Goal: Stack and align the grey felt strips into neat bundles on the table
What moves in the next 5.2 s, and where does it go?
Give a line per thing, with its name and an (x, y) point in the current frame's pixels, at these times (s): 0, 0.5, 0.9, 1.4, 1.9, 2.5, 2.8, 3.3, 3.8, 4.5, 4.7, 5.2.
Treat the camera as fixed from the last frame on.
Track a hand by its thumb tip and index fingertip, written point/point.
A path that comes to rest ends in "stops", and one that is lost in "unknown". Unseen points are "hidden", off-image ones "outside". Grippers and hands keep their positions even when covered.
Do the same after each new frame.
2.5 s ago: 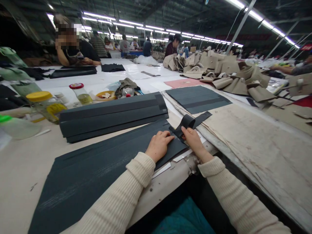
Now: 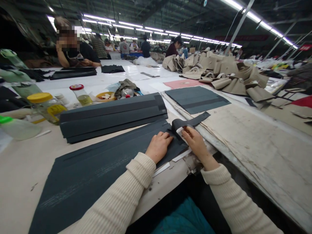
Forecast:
long black fabric strip: (185, 123) (185, 129) (186, 127) (185, 127) (183, 121) (177, 119) (177, 117) (179, 119) (182, 117) (183, 118) stops
left hand: (168, 142)/(174, 139) (176, 148)/(178, 145) (178, 150)/(181, 148) (178, 150)/(181, 147) (178, 150)/(181, 147) (177, 149)/(180, 144) (176, 149)/(180, 144) (173, 144)/(176, 143) (169, 135)/(167, 138) (169, 136)/(166, 126) (168, 135)/(165, 126) (166, 126)/(164, 122)
right hand: (183, 132)/(182, 132) (182, 144)/(182, 145) (184, 131)/(184, 134) (183, 143)/(182, 142) (183, 129)/(182, 130) (171, 119)/(171, 119) (169, 116)/(170, 117) (183, 126)/(180, 126) (186, 144)/(180, 143) (183, 146)/(179, 146) (182, 144)/(178, 143) (178, 144)/(172, 136)

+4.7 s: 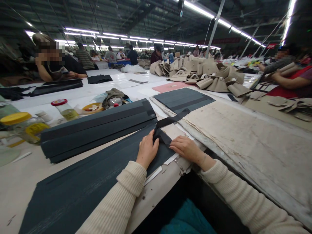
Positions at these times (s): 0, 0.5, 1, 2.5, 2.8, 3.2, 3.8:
long black fabric strip: (163, 122) (166, 122) (143, 154) (98, 189) (94, 192) stops
left hand: (157, 140)/(155, 131) (155, 131)/(153, 127) (125, 144)/(131, 138) outside/(16, 216) (76, 190)/(82, 170) (137, 178)/(134, 159) outside/(40, 213)
right hand: (171, 146)/(169, 146) (168, 147)/(163, 139) (168, 147)/(163, 139) (169, 148)/(164, 139) (160, 152)/(156, 142) (154, 162)/(150, 146) (158, 150)/(155, 139)

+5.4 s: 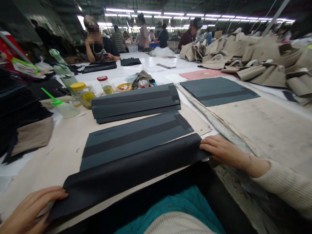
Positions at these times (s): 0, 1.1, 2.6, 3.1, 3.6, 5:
dark grey fabric panel: (136, 172) (140, 166) (138, 184) hidden hidden hidden
dark grey fabric panel: (139, 140) (139, 140) (117, 138) (142, 172) (151, 165) (144, 169)
long black fabric strip: hidden (137, 162) (137, 170) hidden hidden hidden
long black fabric strip: (139, 144) (139, 144) (118, 140) (142, 169) (152, 164) (145, 167)
right hand: (211, 150)/(199, 150) (189, 130)/(185, 122) (199, 100)/(193, 97) (191, 133)/(187, 126) (192, 133)/(187, 126) (187, 129)/(188, 128)

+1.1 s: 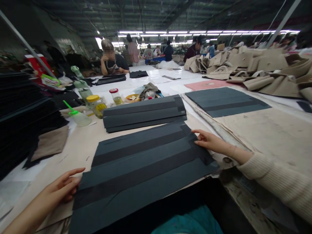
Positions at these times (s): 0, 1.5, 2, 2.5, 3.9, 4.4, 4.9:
dark grey fabric panel: (146, 179) (145, 199) hidden hidden hidden hidden hidden
dark grey fabric panel: (144, 143) (126, 149) (148, 186) (157, 178) (151, 182) (157, 158) (159, 156)
long black fabric strip: (144, 175) (145, 184) hidden hidden hidden hidden hidden
long black fabric strip: (144, 145) (126, 150) (149, 182) (159, 177) (151, 180) (157, 157) (160, 154)
right hand: (196, 142)/(191, 133) (205, 114)/(199, 111) (198, 145)/(194, 137) (199, 145)/(194, 138) (195, 141)/(195, 139) (171, 133)/(169, 131) (94, 180)/(95, 174)

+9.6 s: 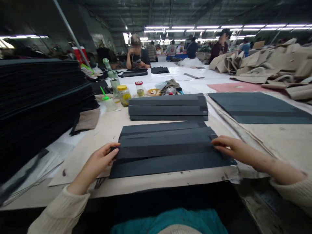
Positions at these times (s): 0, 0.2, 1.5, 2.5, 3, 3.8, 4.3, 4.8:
dark grey fabric panel: (163, 127) (163, 127) (163, 127) (161, 126) (161, 111) (167, 144) (164, 144) (164, 144)
long black fabric strip: hidden hidden hidden (161, 132) (160, 115) (163, 143) (160, 143) (160, 143)
left hand: (119, 150)/(120, 145) (120, 152)/(119, 146) (132, 164)/(137, 149) (126, 131)/(124, 129) unknown
right hand: (215, 148)/(210, 146) (216, 151)/(210, 148) (212, 158)/(208, 143) (199, 126)/(196, 123) (212, 107)/(209, 104) (209, 131)/(206, 127) (214, 132)/(210, 130) (212, 136)/(209, 133)

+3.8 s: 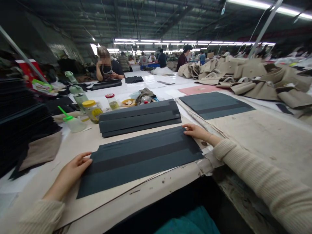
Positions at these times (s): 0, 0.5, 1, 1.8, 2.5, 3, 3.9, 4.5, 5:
left hand: (95, 157)/(94, 154) (135, 145)/(136, 140) (181, 141)/(182, 137) (179, 137)/(181, 134) (181, 137)/(182, 134) (181, 138)/(182, 134) (192, 146)/(186, 137) stops
right hand: (184, 133)/(181, 129) (187, 133)/(185, 131) (187, 137)/(184, 134) (187, 137)/(185, 136) (191, 137)/(191, 139) (196, 143)/(198, 145) (192, 139)/(189, 138) (194, 144)/(192, 146) (193, 142)/(194, 144)

